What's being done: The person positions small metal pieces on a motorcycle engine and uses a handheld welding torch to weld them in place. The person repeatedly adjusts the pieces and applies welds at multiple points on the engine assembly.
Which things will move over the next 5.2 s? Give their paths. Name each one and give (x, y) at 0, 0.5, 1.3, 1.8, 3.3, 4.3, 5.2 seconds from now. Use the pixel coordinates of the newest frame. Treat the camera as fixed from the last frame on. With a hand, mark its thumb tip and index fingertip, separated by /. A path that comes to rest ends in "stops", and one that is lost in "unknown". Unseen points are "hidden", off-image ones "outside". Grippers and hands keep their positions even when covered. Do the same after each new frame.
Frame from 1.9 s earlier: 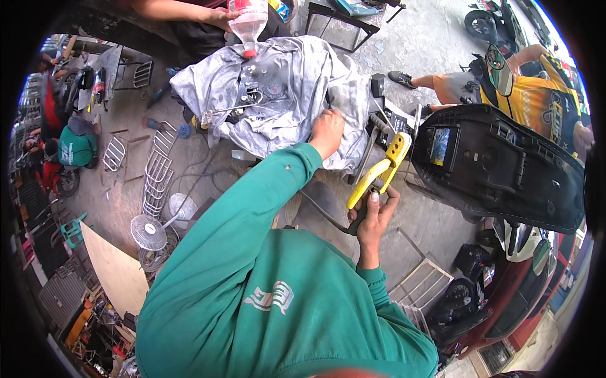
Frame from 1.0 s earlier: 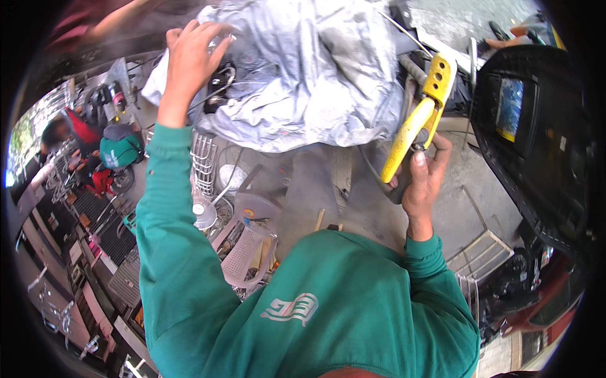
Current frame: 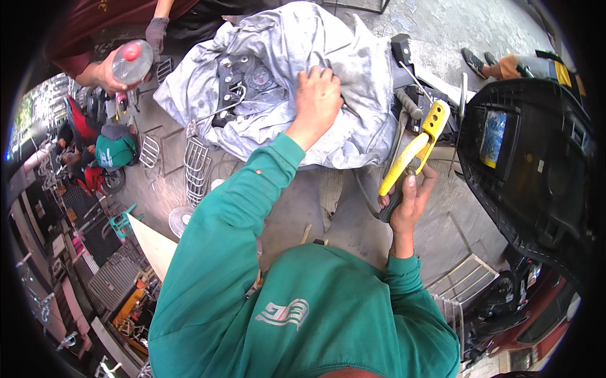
yellow welding electrode holder: (415, 151) (408, 154) (419, 158) (413, 143) (395, 142) (361, 176) (332, 164)
small steel bolt: hidden hidden hidden hidden (279, 72) (242, 61) (245, 58)
left hand: (338, 100)/(333, 86) (341, 94)/(340, 83) (335, 87)/(330, 82) (281, 64)/(260, 63) (279, 73)/(273, 68) (234, 64)/(236, 58) (241, 52)/(248, 44)
right hand: (410, 176)/(416, 162) (407, 175)/(409, 160) (413, 184)/(417, 169) (410, 170)/(414, 157) (393, 170)/(402, 153) (342, 203)/(366, 180) (300, 220)/(340, 163)

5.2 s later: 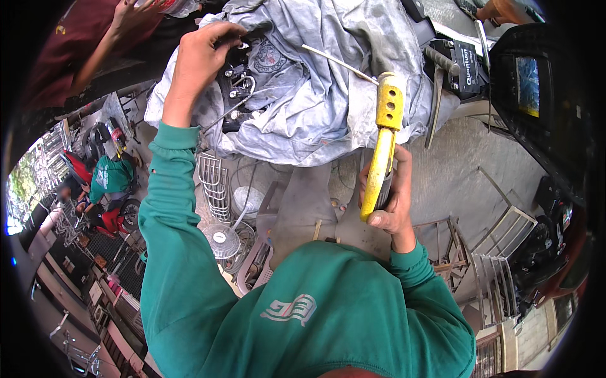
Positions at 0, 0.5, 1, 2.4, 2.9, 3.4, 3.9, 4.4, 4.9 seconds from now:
yellow welding electrode holder: (384, 144) (387, 140) (387, 137) (309, 92) (312, 94) (304, 92) (296, 90) (290, 90) (287, 88)
left hand: (235, 39)/(241, 28) (220, 52)/(235, 34) (223, 48)/(242, 36) (235, 41)/(248, 12) (246, 40)/(240, 19) (238, 44)/(235, 31) (237, 44)/(239, 33) (237, 47)/(246, 35) (232, 38)/(241, 27)
right hand: (367, 220)/(388, 140) (367, 215)/(385, 140) (362, 212)/(387, 135) (285, 155)/(323, 107) (290, 157)/(327, 111) (280, 152)/(323, 105) (272, 145)/(316, 99) (267, 146)/(310, 100) (266, 147)/(306, 96)

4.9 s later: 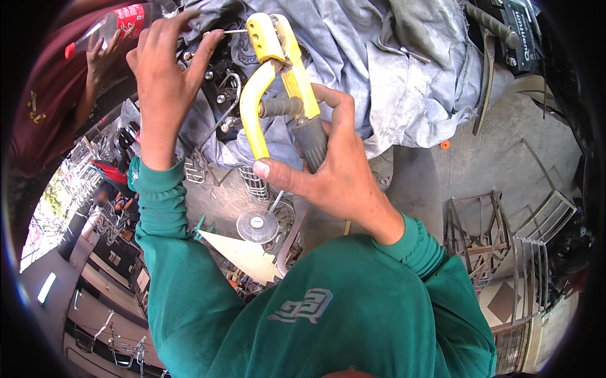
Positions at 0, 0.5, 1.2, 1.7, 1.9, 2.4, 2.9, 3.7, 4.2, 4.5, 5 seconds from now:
left hand: (199, 34)/(205, 17) (203, 42)/(207, 22) (201, 38)/(205, 27) (202, 32)/(170, 26) (198, 35)/(165, 27) (195, 38)/(162, 22) (196, 38)/(162, 27) (192, 41)/(162, 28) (198, 39)/(159, 29) (200, 38)/(162, 30) (198, 39)/(156, 29)

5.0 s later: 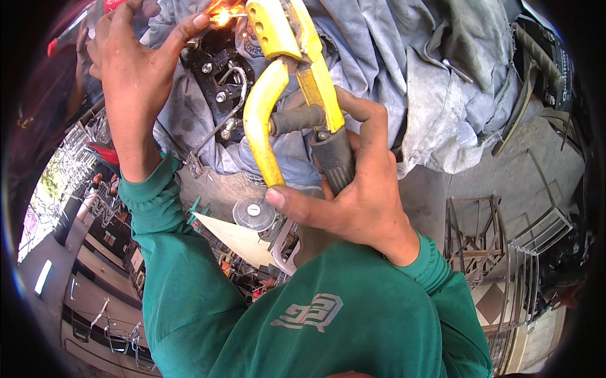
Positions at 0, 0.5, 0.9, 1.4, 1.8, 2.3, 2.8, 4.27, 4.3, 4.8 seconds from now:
yellow welding electrode holder: (291, 85) (287, 85) (321, 93) (315, 116) (280, 116) (284, 100) (284, 97) (286, 90) (286, 90) (290, 84)
left hand: (195, 22)/(145, 11) (197, 21)/(147, 11) (201, 15)/(174, 7) (184, 38)/(196, 7) (240, 167)/(219, 153) (288, 166)/(258, 143) (290, 163)/(257, 139) stops
right hand: (270, 197)/(333, 91) (267, 198)/(331, 91) (294, 197)/(359, 103) (309, 203)/(360, 117) (311, 187)/(314, 161) (313, 172)/(303, 142) (314, 166)/(301, 131) (316, 164)/(316, 129) (317, 163)/(318, 128) (319, 164)/(326, 124)

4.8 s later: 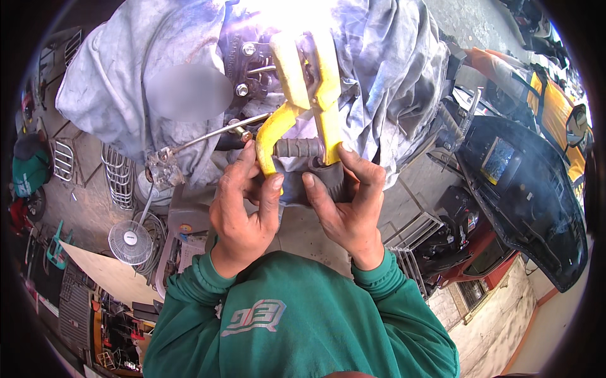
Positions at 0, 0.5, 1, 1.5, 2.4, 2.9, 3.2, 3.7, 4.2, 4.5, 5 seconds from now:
yellow welding electrode holder: (304, 106) (320, 145) (248, 254) (215, 280) (238, 314) (253, 332) (260, 330) (400, 270) (319, 263) (186, 310) (56, 165)
left hand: (278, 177)/(250, 148) (302, 204)/(274, 167) (244, 283)/(223, 245) (230, 286)/(227, 311) (252, 339)/(235, 317) (269, 353)/(254, 332) (269, 349)/(263, 326) (348, 304)/(353, 276) (250, 241)/(232, 230) (208, 254)/(200, 243) (99, 225)/(102, 220)
right hand: (302, 183)/(340, 151) (311, 207)/(352, 181) (352, 182)/(357, 156) (300, 10)/(327, 9) (291, 10)/outside outside (352, 156)/(374, 129) (368, 292)/(396, 262) (319, 290)/(320, 245) (230, 321)/(202, 302) (76, 198)/(63, 159)

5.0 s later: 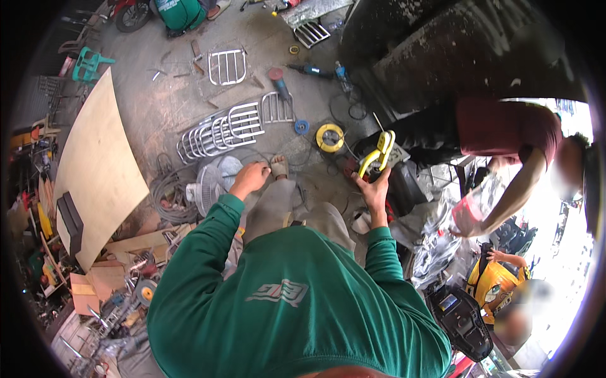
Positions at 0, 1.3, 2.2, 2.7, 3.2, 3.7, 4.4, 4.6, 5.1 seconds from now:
yellow welding electrode holder: (377, 157) (362, 140) (372, 141) (373, 146) (361, 119) (399, 140) (375, 189) (386, 207) (371, 238)
left hand: (269, 170)/(266, 168) (203, 38)/(203, 43) (237, 6)/(238, 8) (236, 11)/(234, 10) outside (324, 14)/(326, 12) (364, 179)/(362, 168) (376, 217)/(370, 209) (365, 256)/(354, 247)
right hand: (354, 174)/(381, 164) (347, 138)/(357, 148) (359, 145)/(371, 150) (359, 152)/(376, 153) (342, 120)/(365, 130) (382, 123)/(399, 150) (349, 184)/(373, 193) (359, 219)/(388, 212) (350, 257)/(352, 242)

